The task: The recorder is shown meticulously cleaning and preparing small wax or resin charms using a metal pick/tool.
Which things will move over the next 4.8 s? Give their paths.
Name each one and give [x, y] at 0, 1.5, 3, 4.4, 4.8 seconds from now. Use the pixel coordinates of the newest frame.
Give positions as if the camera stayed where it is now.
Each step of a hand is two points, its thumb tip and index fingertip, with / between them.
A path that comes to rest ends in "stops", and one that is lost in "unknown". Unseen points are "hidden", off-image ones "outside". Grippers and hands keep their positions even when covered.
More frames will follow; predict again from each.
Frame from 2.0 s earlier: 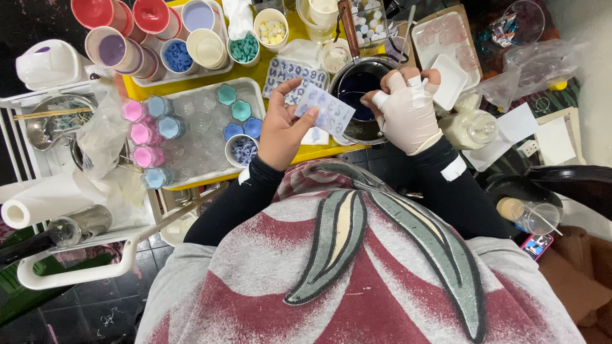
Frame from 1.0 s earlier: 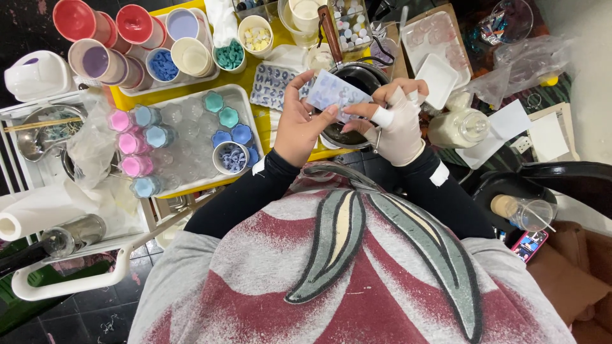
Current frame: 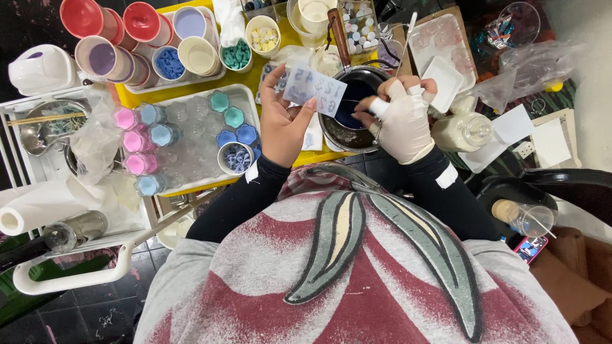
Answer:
long thin metal pick tool: [397, 76] [401, 97] [418, 98] [413, 96] [410, 96]
right hand: [356, 118]/[360, 112] [358, 144]/[362, 110] [379, 127]/[377, 116] [375, 112]/[381, 115] [371, 112]/[375, 106]

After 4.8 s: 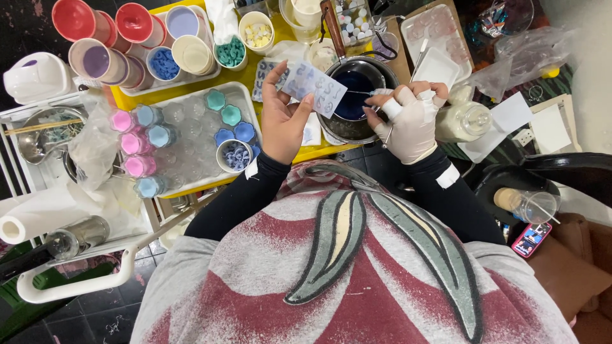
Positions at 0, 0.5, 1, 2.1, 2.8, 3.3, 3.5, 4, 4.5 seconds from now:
long thin metal pick tool: [405, 93] [400, 95] [403, 97] [414, 107] [421, 142] [427, 144] [431, 132] [405, 127] [387, 125]
right hand: [368, 109]/[371, 103] [370, 111]/[372, 109] [378, 107]/[371, 107] [373, 108]/[372, 105] [352, 159]/[366, 92] [363, 157]/[372, 116] [381, 118]/[395, 100] [397, 115]/[387, 115] [379, 121]/[371, 103]

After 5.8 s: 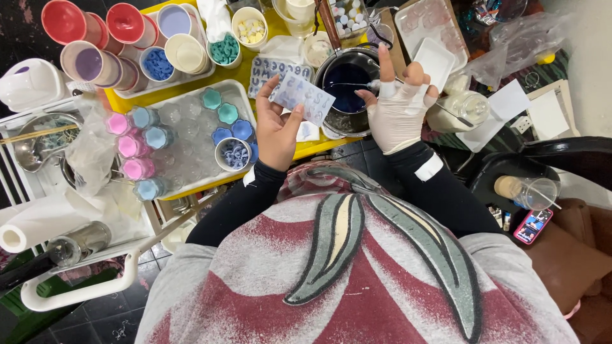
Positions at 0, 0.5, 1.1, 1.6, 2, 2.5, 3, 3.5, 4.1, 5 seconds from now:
small translucent silicone number mold: [302, 98] [304, 99] [319, 101] [336, 106] [334, 105] [338, 109] [334, 102] [336, 108] [335, 109] [315, 107]
long thin metal pick tool: [421, 95] [435, 104] [442, 101] [400, 120] [389, 125] [382, 130] [392, 122] [394, 117] [384, 112] [401, 110]
left hand: [301, 108]/[278, 79] [301, 109]/[279, 79] [312, 111]/[291, 73] [326, 122]/[325, 88] [323, 123]/[326, 92] [327, 122]/[333, 95] [331, 121]/[332, 92] [326, 122]/[313, 73] [328, 122]/[312, 73] [309, 119]/[284, 81]
right hand: [362, 94]/[385, 53] [372, 104]/[397, 60] [417, 96]/[425, 75] [348, 140]/[359, 112] [343, 135]/[341, 122] [343, 142]/[335, 133] [349, 130]/[357, 119] [351, 128]/[343, 113] [343, 123]/[348, 113] [348, 100]/[365, 103]

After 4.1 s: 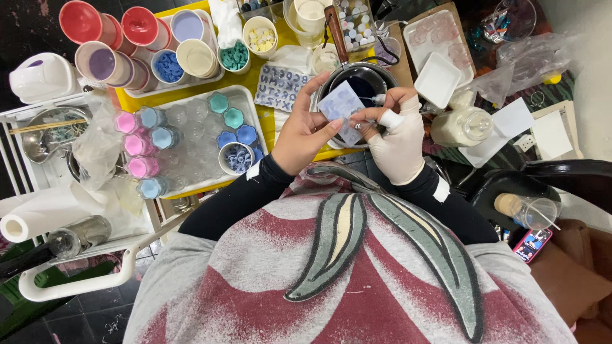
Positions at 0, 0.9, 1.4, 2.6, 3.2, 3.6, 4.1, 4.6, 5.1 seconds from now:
small translucent silicone number mold: [345, 112] [325, 109] [330, 110] [341, 120] [341, 121] [338, 117] [339, 105] [342, 87] [345, 89]
long thin metal pick tool: [393, 117] [410, 117] [468, 111] [414, 103] [410, 105] [408, 106] [415, 103] [436, 100] [422, 104]
left hand: [338, 123]/[324, 75] [319, 120]/[297, 81] [319, 116]/[301, 77] [331, 124]/[311, 81] [330, 122]/[312, 86] [329, 117]/[303, 79] [329, 107]/[299, 71] [335, 91]/[302, 53] [340, 92]/[306, 53]
right hand: [352, 126]/[358, 115] [358, 104]/[374, 108] [474, 106]/[456, 98] [429, 98]/[428, 92] [424, 96]/[423, 92] [419, 97]/[420, 96] [431, 94]/[427, 93] [458, 97]/[453, 91] [450, 99]/[447, 93]

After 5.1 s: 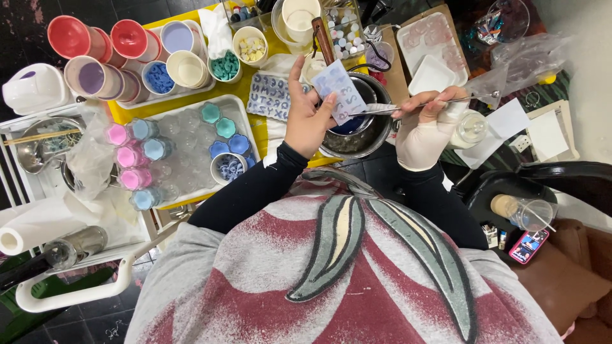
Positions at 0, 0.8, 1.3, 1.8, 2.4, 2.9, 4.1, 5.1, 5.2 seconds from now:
small translucent silicone number mold: [338, 93] [338, 91] [335, 87] [336, 90] [332, 93] [331, 94] [335, 86] [291, 101] [291, 101]
long thin metal pick tool: [413, 107] [420, 106] [419, 109] [425, 104] [421, 106] [420, 107] [398, 142] [403, 157] [405, 158]
left hand: [333, 96]/[299, 58] [331, 95]/[304, 62] [327, 91]/[298, 57] [327, 95]/[300, 60] [326, 98]/[293, 59] [327, 100]/[295, 59] [332, 94]/[308, 55] [292, 110]/[260, 82] [292, 110]/[262, 82]
right hand: [440, 102]/[438, 96] [430, 103]/[432, 99] [435, 105]/[435, 100] [443, 101]/[442, 97] [438, 105]/[437, 98] [438, 105]/[437, 99] [387, 140]/[396, 138] [397, 156]/[405, 162] [400, 156]/[409, 161]

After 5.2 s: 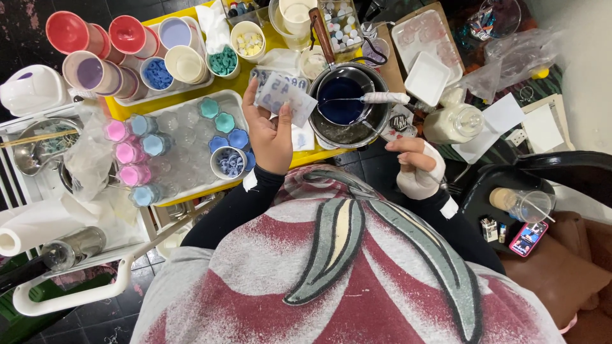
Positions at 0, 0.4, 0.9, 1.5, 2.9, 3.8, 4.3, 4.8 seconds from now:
small translucent silicone number mold: [286, 98] [290, 99] [289, 100] [310, 110] [337, 124] [341, 114] stops
long thin metal pick tool: [402, 153] [419, 125] [429, 124] [443, 115] [375, 111] [376, 105] stops
left hand: [287, 108]/[256, 80] [290, 108]/[260, 80] [290, 109]/[259, 81] [303, 116]/[293, 87] [323, 121]/[330, 106] [327, 108]/[334, 91] [330, 109]/[332, 85] [334, 110]/[331, 81]
right hand: [397, 151]/[406, 156] [429, 126]/[432, 121] [444, 122]/[444, 119] [474, 118]/[459, 111] [334, 139]/[338, 117] [336, 130]/[339, 116] [341, 128]/[344, 119] [342, 129]/[344, 121]

